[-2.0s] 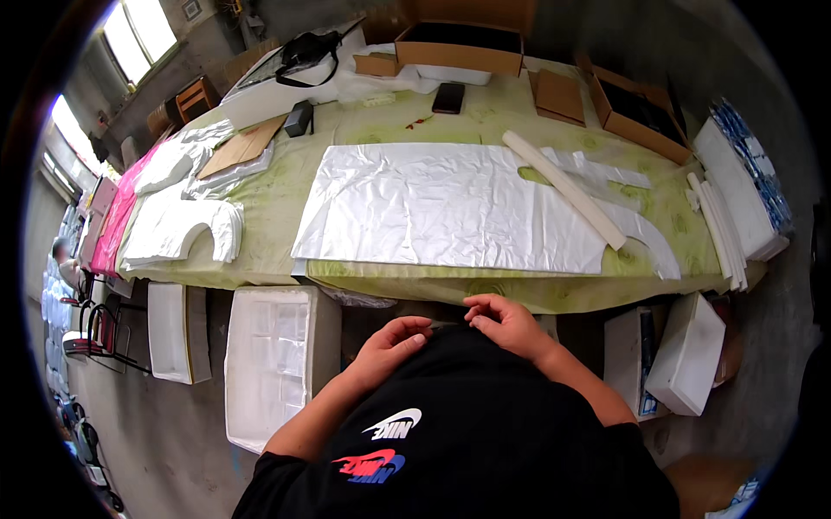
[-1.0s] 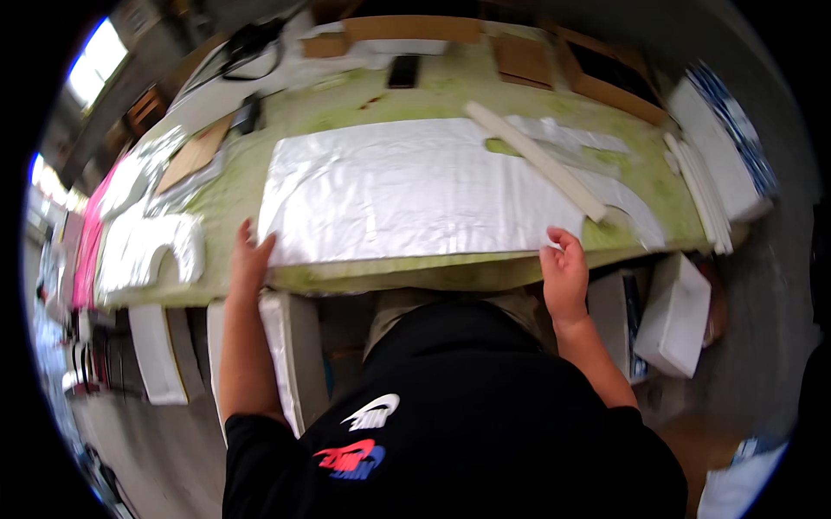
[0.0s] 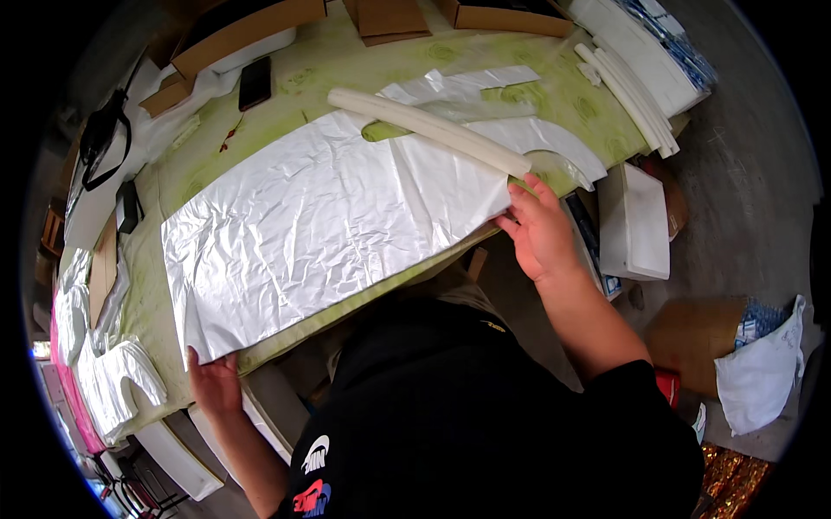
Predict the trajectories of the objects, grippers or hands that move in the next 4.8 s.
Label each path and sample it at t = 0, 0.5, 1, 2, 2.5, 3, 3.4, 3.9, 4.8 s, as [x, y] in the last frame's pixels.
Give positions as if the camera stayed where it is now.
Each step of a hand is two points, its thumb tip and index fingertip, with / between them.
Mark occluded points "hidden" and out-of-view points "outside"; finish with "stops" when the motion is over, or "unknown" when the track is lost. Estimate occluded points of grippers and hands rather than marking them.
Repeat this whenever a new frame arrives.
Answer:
cream plastic tube: [431, 127] [431, 127] [431, 127] [431, 127] [452, 108] [406, 178] [417, 195] [416, 192] [406, 189]
stack of white plastic cut-out sheets: [348, 218] [350, 209] [345, 218] [363, 217] [367, 205] stops
left hand: [187, 349]/[197, 329] [306, 277]/[336, 263] [204, 347]/[211, 326] [227, 366]/[206, 343] [218, 359]/[193, 335] [321, 305]/[295, 274] [356, 297]/[333, 252] [475, 260]/[472, 234] [488, 185]/[483, 182]
right hand: [516, 195]/[522, 176] [433, 272]/[419, 267] [503, 183]/[491, 173] [550, 187]/[564, 161] [504, 175]/[497, 134] [449, 265]/[435, 222] [498, 214]/[507, 180] [526, 188]/[523, 173] [520, 203]/[518, 188]

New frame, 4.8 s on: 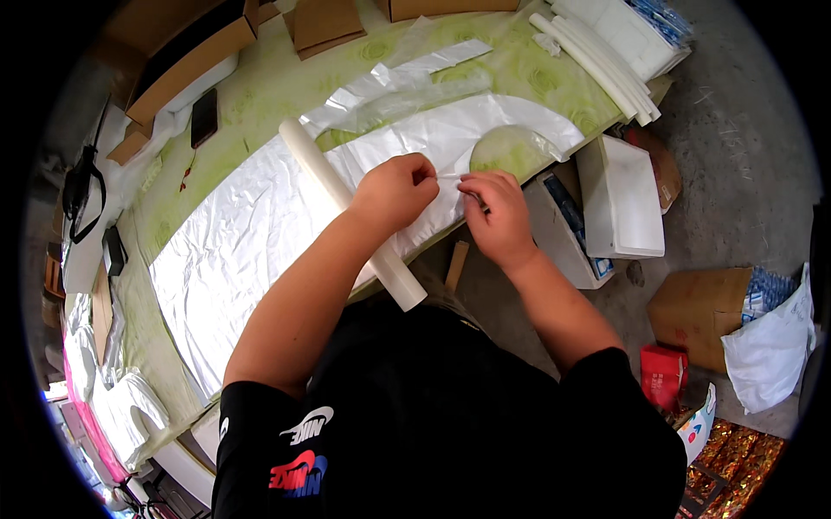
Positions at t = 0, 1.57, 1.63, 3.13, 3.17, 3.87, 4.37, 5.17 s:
cream plastic tube: [345, 202] [352, 205] [350, 206] [304, 235] [302, 238] [294, 244] [238, 276] [177, 331]
single thin translucent plastic sheet: [444, 179] [319, 223] [317, 224] [267, 225] [265, 229] [264, 254] [215, 286] [168, 334]
left hand: [430, 185]/[427, 182] [339, 236]/[317, 192] [338, 236]/[318, 192] [312, 267]/[294, 231] [311, 268]/[292, 232] [277, 253]/[279, 231] [262, 292]/[253, 272] [182, 333]/[149, 322]
right hand: [467, 200]/[462, 184] [385, 302]/[360, 277] [382, 300]/[357, 274] [423, 87]/[434, 57] [388, 115]/[388, 82] [282, 312]/[267, 302] [283, 393]/[272, 392] [309, 373]/[293, 374]

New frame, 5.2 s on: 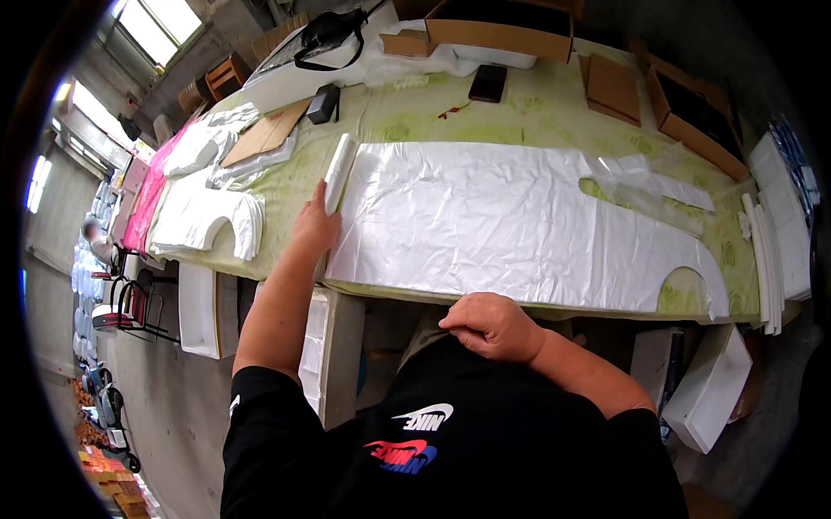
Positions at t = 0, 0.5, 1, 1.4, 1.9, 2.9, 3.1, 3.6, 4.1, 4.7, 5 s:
cream plastic tube: [328, 208] [473, 194] [483, 215] [514, 237] [481, 221] [520, 234] [521, 236] [535, 241] [598, 396] [565, 266] [546, 195]
single thin translucent plastic sheet: [330, 202] [473, 190] [481, 210] [512, 233] [477, 215] [517, 229] [517, 230] [522, 231] [517, 231] [528, 229] [531, 247]
left hand: [344, 213]/[321, 178] [487, 183]/[468, 154] [468, 163]/[462, 148] [462, 175]/[448, 141] [408, 163]/[456, 155] [466, 161]/[456, 139] [470, 158]/[470, 143] [466, 150]/[465, 141] [471, 154]/[462, 139] [523, 325]/[556, 283] [525, 318]/[560, 306]
right hand: [456, 334]/[446, 323] [476, 288]/[474, 240] [504, 302]/[491, 263] [559, 324]/[547, 278] [535, 333]/[541, 271] [556, 324]/[555, 274] [558, 325]/[555, 277] [563, 334]/[577, 283] [618, 466]/[627, 439] [640, 311]/[639, 280] [611, 228]/[608, 197]

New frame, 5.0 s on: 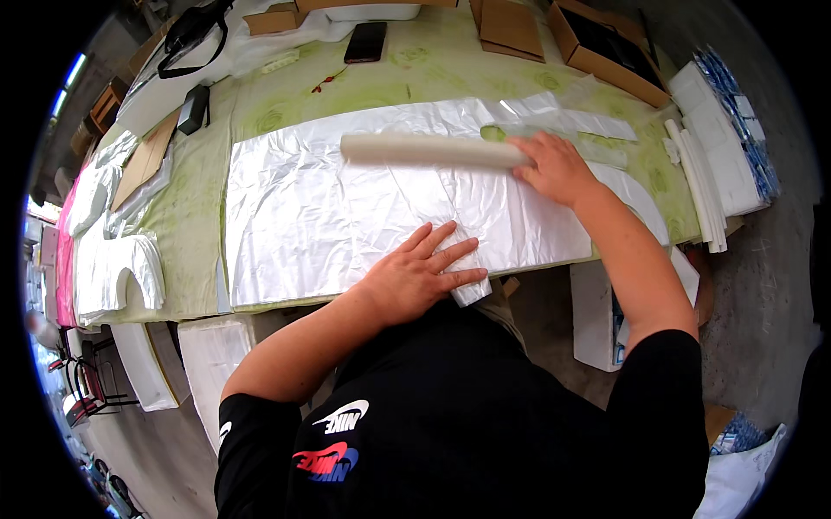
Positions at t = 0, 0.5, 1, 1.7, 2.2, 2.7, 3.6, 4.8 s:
cream plastic tube: [441, 152] [459, 126] stops
single thin translucent plastic sheet: [435, 214] [431, 219] [432, 228] [420, 190] [418, 197] [454, 261] [434, 240] [388, 238]
left hand: [447, 291]/[482, 271] [435, 304]/[479, 297] [437, 285]/[462, 262] [422, 232]/[389, 179] [447, 247]/[419, 188] [417, 287]/[455, 260] [402, 244]/[385, 199] [339, 164]/[289, 146]
right hand: [522, 173]/[512, 140] [493, 250]/[462, 225] [459, 268]/[439, 233] [436, 203]/[444, 211] [439, 209]/[443, 202] [492, 286]/[481, 260] [461, 275]/[439, 272] [456, 278]/[435, 272]

